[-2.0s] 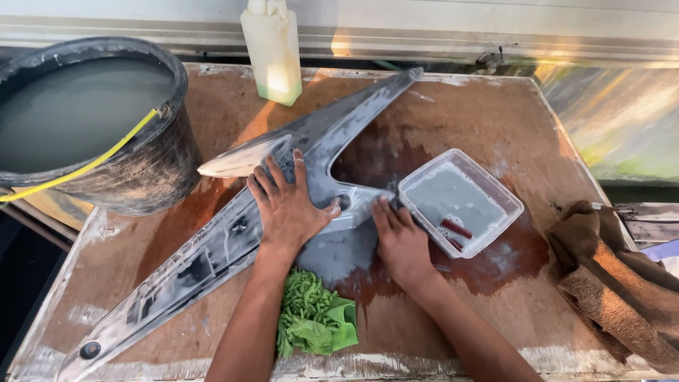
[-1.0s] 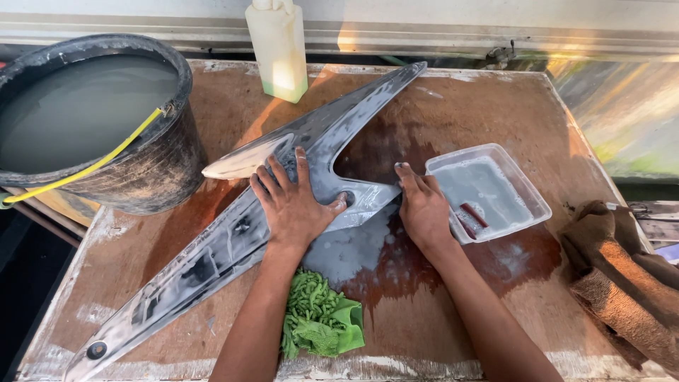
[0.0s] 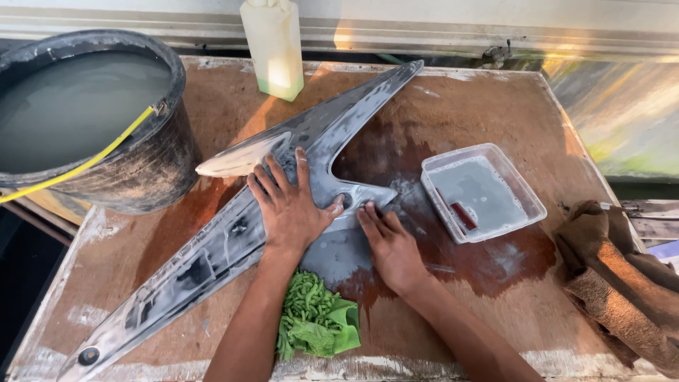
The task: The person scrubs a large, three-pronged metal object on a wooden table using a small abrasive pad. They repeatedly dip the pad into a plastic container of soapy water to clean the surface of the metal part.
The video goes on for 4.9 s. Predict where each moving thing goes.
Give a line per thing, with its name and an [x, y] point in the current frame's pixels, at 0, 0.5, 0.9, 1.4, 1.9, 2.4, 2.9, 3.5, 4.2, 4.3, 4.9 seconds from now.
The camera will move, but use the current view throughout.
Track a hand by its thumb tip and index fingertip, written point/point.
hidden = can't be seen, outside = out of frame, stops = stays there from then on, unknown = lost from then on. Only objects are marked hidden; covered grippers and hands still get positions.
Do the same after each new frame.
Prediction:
right hand: [376, 234]/[358, 206] [390, 226]/[382, 193] [377, 237]/[363, 209] [394, 217]/[387, 188] [380, 234]/[367, 210] [377, 205]/[379, 207] [382, 227]/[365, 202] [442, 198]/[442, 183] [449, 199]/[447, 187] [448, 193]/[458, 188] [452, 200]/[463, 201]

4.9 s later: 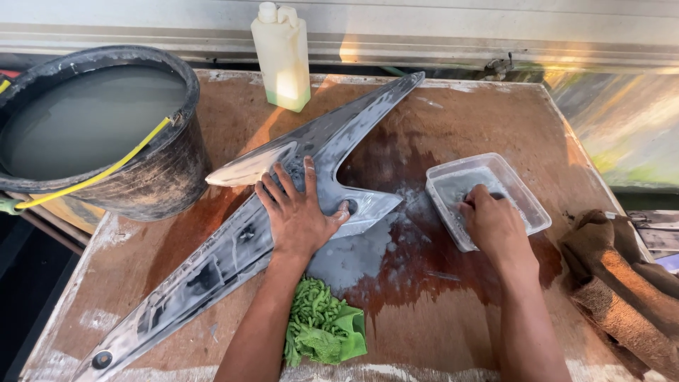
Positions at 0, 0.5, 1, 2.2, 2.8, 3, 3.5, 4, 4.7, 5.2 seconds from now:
small folded dark red sandpaper: [468, 199] [474, 190] [409, 200] [379, 212] hidden hidden hidden hidden hidden hidden
right hand: [460, 207]/[471, 207] [463, 194]/[476, 199] [391, 204]/[396, 195] [378, 231]/[370, 220] [381, 231]/[367, 210] [387, 238]/[369, 210] [378, 249]/[357, 224] [373, 244]/[356, 223] [379, 252]/[358, 228] [386, 229]/[376, 213]

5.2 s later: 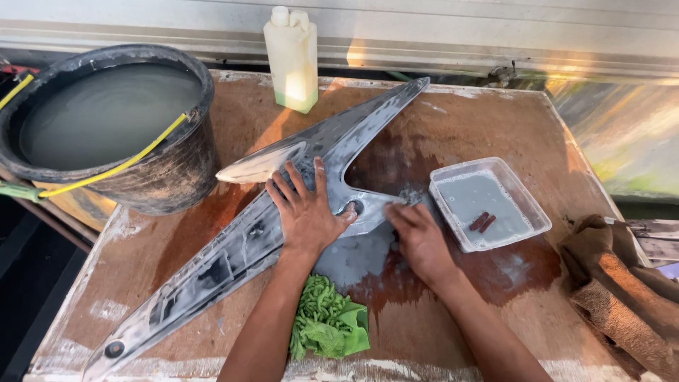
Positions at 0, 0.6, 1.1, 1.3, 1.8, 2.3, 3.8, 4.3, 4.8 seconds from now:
small folded dark red sandpaper: hidden [404, 205] hidden hidden hidden hidden [366, 201] [356, 193] [354, 192]
right hand: [393, 226]/[384, 210] [406, 224]/[396, 207] [391, 238]/[374, 225] [389, 238]/[375, 221] [401, 228]/[384, 209] [380, 244]/[362, 226] [370, 221]/[360, 198] [372, 210]/[350, 197] [372, 204]/[352, 199]

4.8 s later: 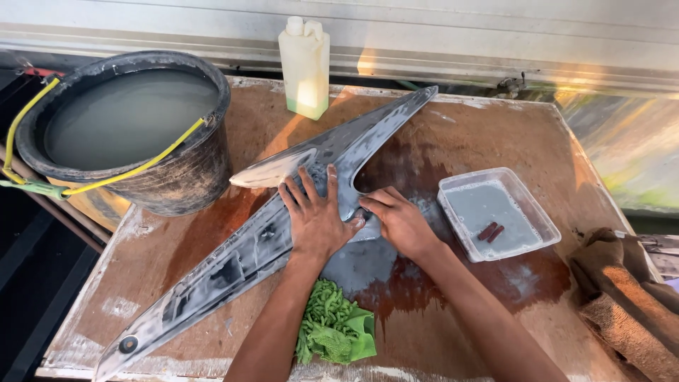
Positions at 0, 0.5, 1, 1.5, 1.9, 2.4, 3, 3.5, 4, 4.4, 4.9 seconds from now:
small folded dark red sandpaper: [364, 197] [363, 197] [363, 196] [361, 196] [386, 201] [396, 205] [396, 205] [404, 206] [403, 205] [368, 196] [366, 196]
right hand: [381, 210]/[361, 204] [378, 211]/[360, 204] [369, 204]/[362, 202] [370, 208]/[357, 203] [395, 211]/[380, 204] [409, 216]/[389, 210] [411, 217]/[389, 208] [418, 218]/[397, 211] [416, 218]/[397, 209] [384, 210]/[365, 199] [382, 207]/[360, 193]

